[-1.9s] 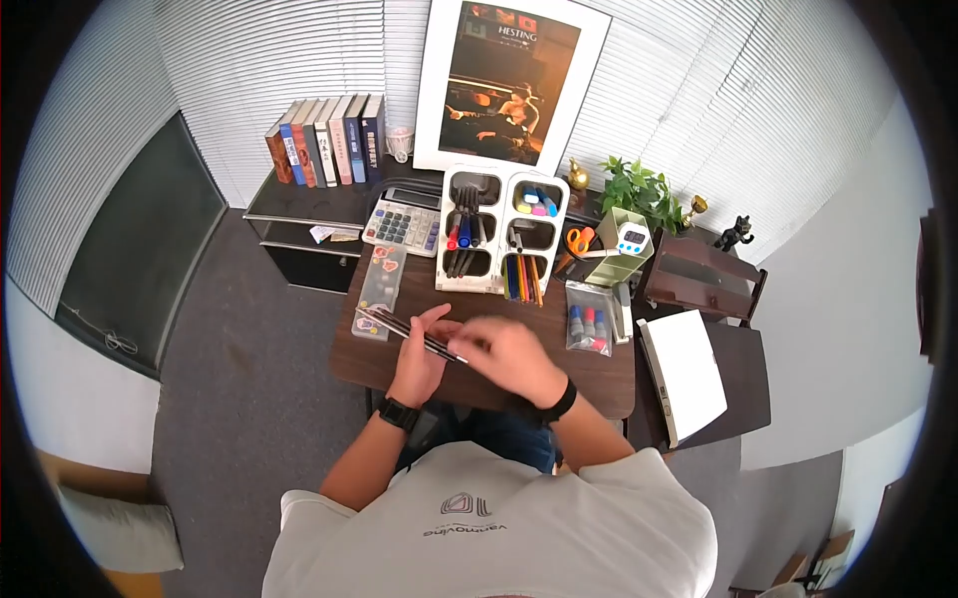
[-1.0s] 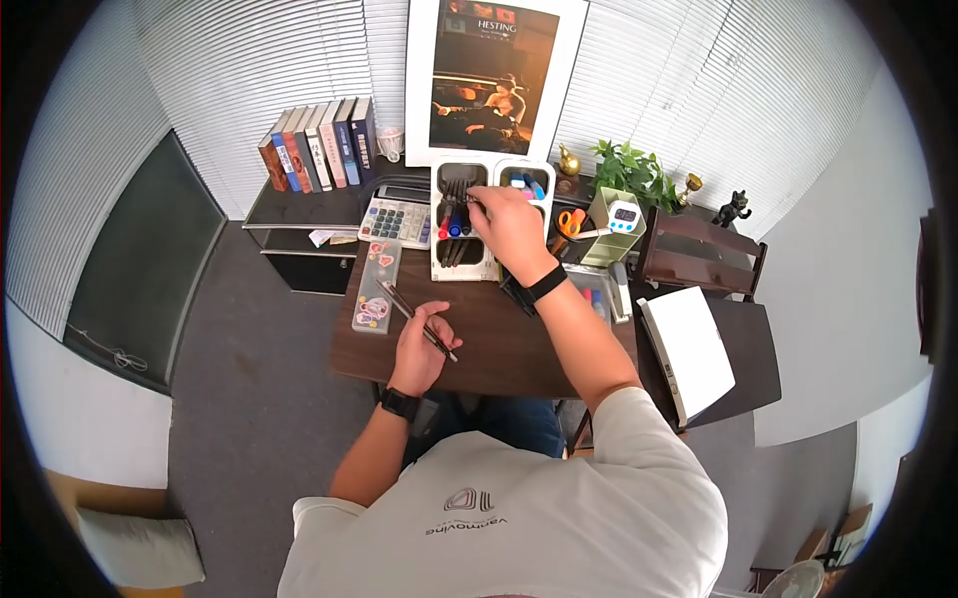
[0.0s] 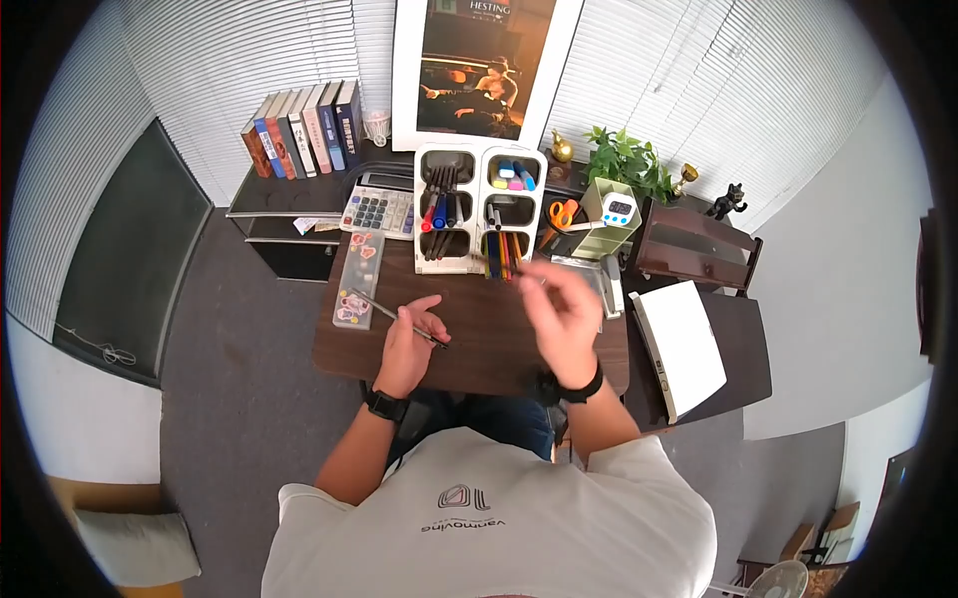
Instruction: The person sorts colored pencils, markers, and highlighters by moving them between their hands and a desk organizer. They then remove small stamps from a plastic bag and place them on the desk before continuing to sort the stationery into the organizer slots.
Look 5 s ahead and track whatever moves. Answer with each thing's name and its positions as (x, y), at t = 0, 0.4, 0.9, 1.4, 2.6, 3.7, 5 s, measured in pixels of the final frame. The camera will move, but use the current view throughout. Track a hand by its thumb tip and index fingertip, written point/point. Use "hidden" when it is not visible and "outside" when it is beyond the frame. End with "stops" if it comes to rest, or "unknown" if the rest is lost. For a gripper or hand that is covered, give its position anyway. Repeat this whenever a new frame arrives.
black pen: (501, 268) (455, 190) hidden hidden hidden hidden hidden
black pen: (400, 317) (403, 323) (408, 323) (446, 179) hidden hidden hidden
white markers with red and green caps: (428, 217) (428, 217) (428, 217) (428, 217) (431, 211) (460, 326) (429, 302)
blue and black markers: (445, 212) (445, 212) (445, 212) (445, 212) hidden (489, 323) (516, 315)
left hand: (399, 305)/(437, 299) (396, 305)/(437, 306) (398, 306)/(430, 305) (399, 306)/(435, 305) (402, 302)/(435, 303) (494, 334)/(493, 315) (452, 301)/(463, 304)
right hand: (517, 281)/(521, 266) (465, 200)/(465, 186) (445, 348)/(442, 329) (467, 192)/(466, 183) (446, 239)/(432, 225) (495, 348)/(502, 323) (505, 342)/(510, 329)

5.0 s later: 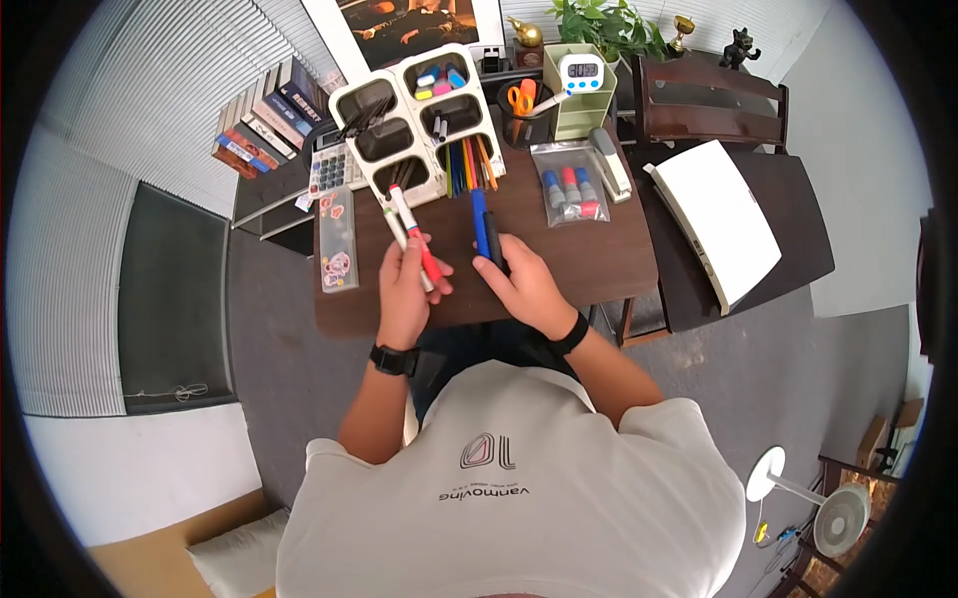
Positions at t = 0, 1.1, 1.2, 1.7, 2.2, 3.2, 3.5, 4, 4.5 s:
white markers with red and green caps: (410, 239) (388, 145) (378, 152) stops
blue and black markers: (485, 229) (478, 235) (476, 235) (477, 238) (401, 182) (381, 146) (391, 144) stops
left hand: (411, 235)/(429, 233) (370, 163)/(390, 158) (380, 164)/(398, 159) (391, 154)/(410, 143) (374, 232)/(384, 223) (376, 250)/(385, 236) stops
right hand: (479, 263)/(485, 245) (478, 269)/(480, 246) (477, 269)/(478, 246) (474, 270)/(479, 246) (402, 187)/(385, 197) (390, 178)/(375, 159) (390, 162)/(396, 152) (391, 163)/(407, 137) (397, 204)/(384, 190)

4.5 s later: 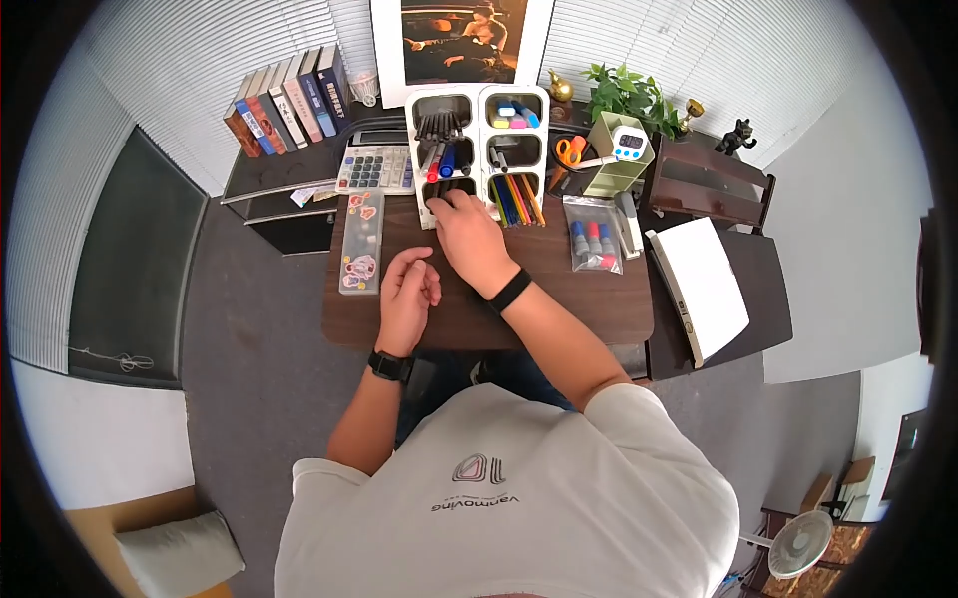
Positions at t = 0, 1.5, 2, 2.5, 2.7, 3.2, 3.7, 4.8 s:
bunch of natural wood pencils: (445, 191) (459, 271) (462, 269) (474, 270) (478, 268) (492, 260) (457, 213) (454, 196)
left hand: (420, 262)/(429, 250) (473, 275)/(479, 257) (468, 275)/(474, 253) (472, 273)/(477, 262) (480, 280)/(484, 272) (436, 207)/(450, 214) (430, 210)/(452, 215) (438, 230)/(433, 210)
right hand: (445, 220)/(436, 203) (488, 297)/(492, 270) (492, 294)/(496, 270) (485, 307)/(495, 274) (493, 300)/(500, 273) (512, 284)/(515, 266) (471, 233)/(468, 223) (459, 225)/(471, 191)

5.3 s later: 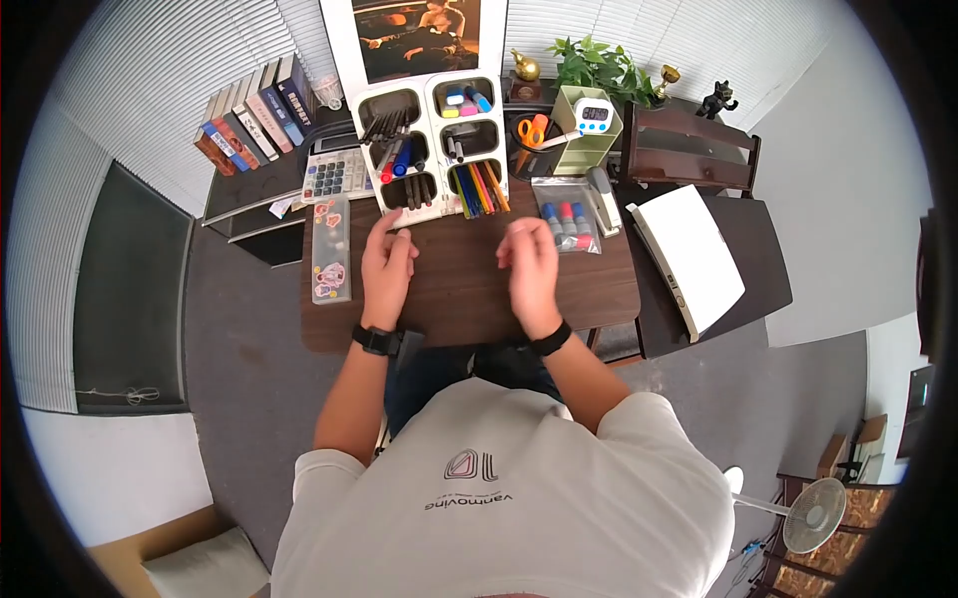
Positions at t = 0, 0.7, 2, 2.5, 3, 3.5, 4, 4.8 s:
brown colored pencil: hidden hidden hidden (459, 273) (465, 185) stops
pink colored pencil: hidden hidden (452, 269) (454, 277) (450, 279) (447, 270) (457, 277) (492, 226)
left hand: (408, 234)/(406, 213) (417, 252)/(427, 243) (436, 263)/(455, 247) (438, 269)/(451, 248) (429, 267)/(449, 250) stops
right hand: (514, 227)/(502, 225) (479, 191)/(471, 208) (468, 324)/(464, 295) (487, 321)/(479, 300) (468, 222)/(467, 200) (470, 311)/(464, 288) (475, 329)/(465, 302) (523, 242)/(522, 228)

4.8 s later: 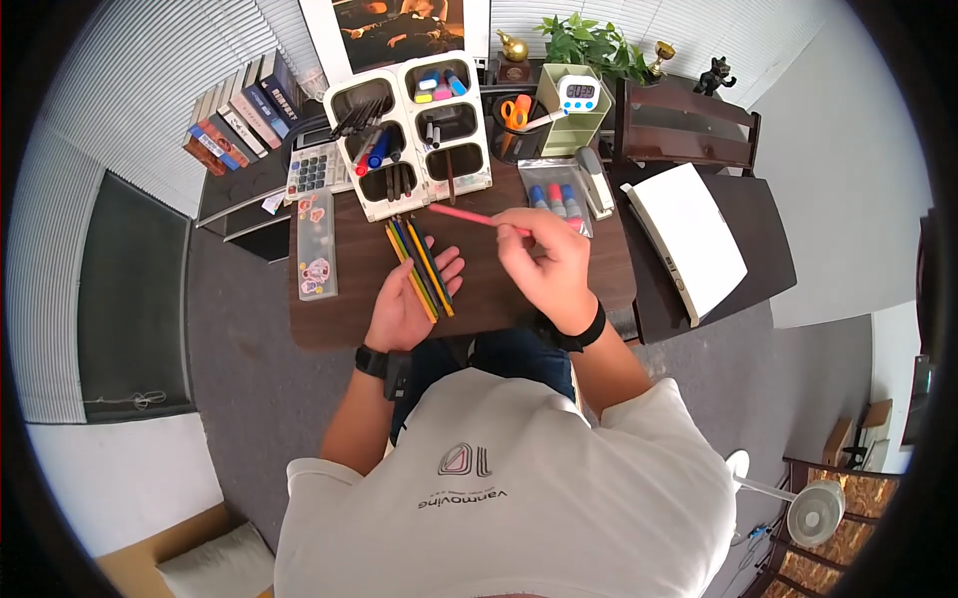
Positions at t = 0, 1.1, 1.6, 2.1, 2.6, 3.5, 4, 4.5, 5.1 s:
pink colored pencil: (467, 215) (446, 172) (445, 170) (446, 179) stops
dark green colored pencil: (425, 266) hidden (425, 267) (435, 272) (486, 243) (453, 179) stops
yellow colored pencil: (430, 269) hidden (431, 269) (428, 258) (427, 258) (425, 253) (484, 179) (457, 175) (457, 175)
dark purple colored pencil: hidden hidden hidden hidden (424, 268) (422, 267) (422, 266) (420, 270) (489, 248)
right hand: (501, 230)/(499, 216) (443, 205)/(441, 180) (450, 207)/(446, 186) (455, 302)/(450, 282) (510, 270)/(509, 250) (451, 305)/(443, 284) (504, 218)/(498, 200) (470, 235)/(464, 210) (516, 276)/(511, 259)

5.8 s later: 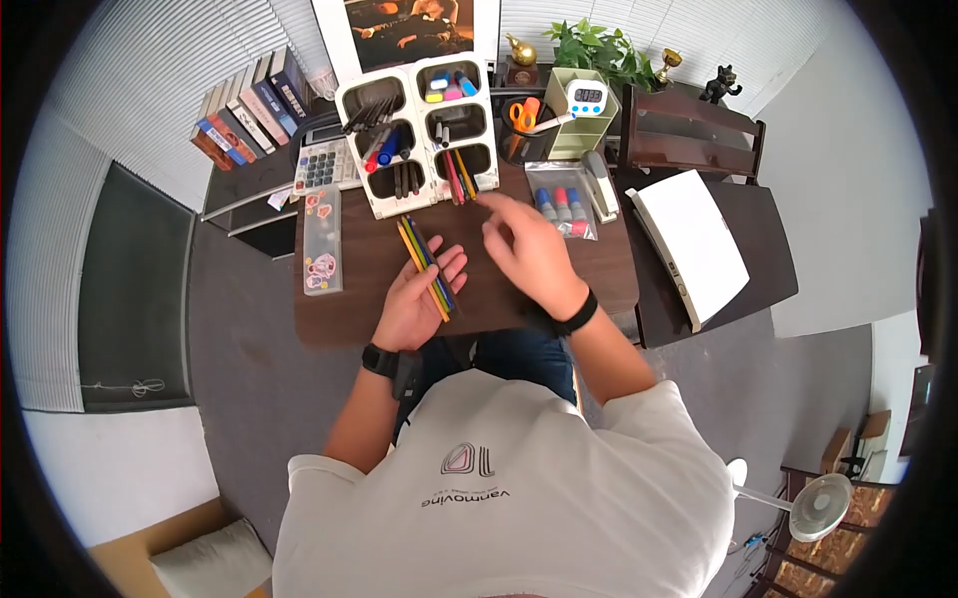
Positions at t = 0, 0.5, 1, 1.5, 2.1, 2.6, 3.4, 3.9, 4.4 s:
black colored pencil: (433, 263) (466, 263) (476, 181) stops
blue colored pencil: (425, 268) (428, 261) (427, 265) (424, 256) (500, 187) (481, 176) stops
olive green colored pencil: (427, 265) (424, 266) (424, 268) (424, 262) (438, 258) (436, 260) (489, 183) (484, 172) (484, 172)
orange colored pencil: (422, 272) (419, 273) (420, 271) (421, 268) (432, 265) (431, 265) (431, 264) (429, 266) (434, 254)
left hand: (432, 264)/(439, 237) (428, 262)/(435, 235) (416, 258)/(435, 238) (414, 255)/(438, 236) (422, 265)/(441, 239) (417, 259)/(440, 239) stops
right hand: (488, 233)/(480, 210) (492, 300)/(482, 281) (488, 200)/(479, 177) (456, 305)/(447, 286) (520, 229)/(515, 209) (498, 232)/(489, 202) (512, 230)/(510, 211) (484, 246)/(488, 219) (450, 314)/(442, 299)

